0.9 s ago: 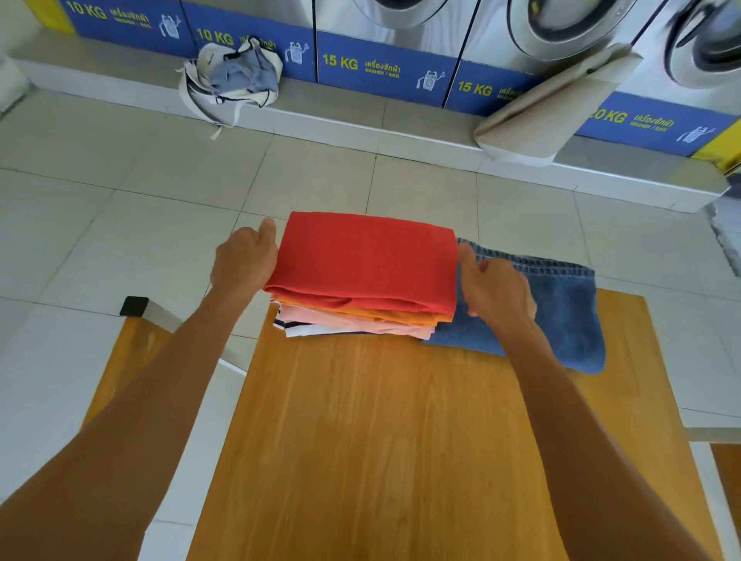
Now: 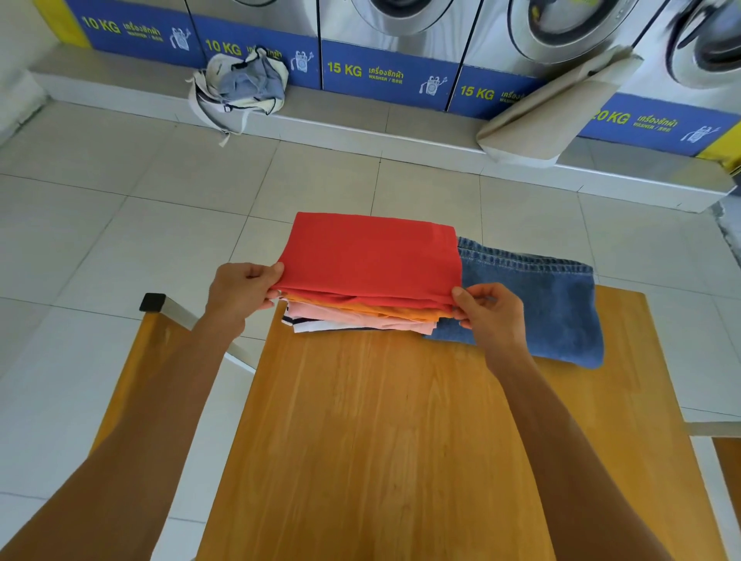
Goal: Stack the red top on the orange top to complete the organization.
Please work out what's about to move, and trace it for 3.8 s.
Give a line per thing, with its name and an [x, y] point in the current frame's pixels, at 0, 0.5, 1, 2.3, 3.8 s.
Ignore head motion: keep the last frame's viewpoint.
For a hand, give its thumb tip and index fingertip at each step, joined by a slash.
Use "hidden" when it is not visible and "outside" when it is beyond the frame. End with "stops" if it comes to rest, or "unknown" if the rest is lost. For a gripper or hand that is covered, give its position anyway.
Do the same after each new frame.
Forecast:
left hand: [282, 262]/[278, 275] [368, 281]/[350, 246] [326, 216]/[305, 211] [285, 245]/[288, 266] [372, 247]/[359, 218]
right hand: [459, 289]/[465, 297] [400, 250]/[415, 225] [386, 242]/[398, 218] [463, 235]/[442, 251] [393, 253]/[406, 225]

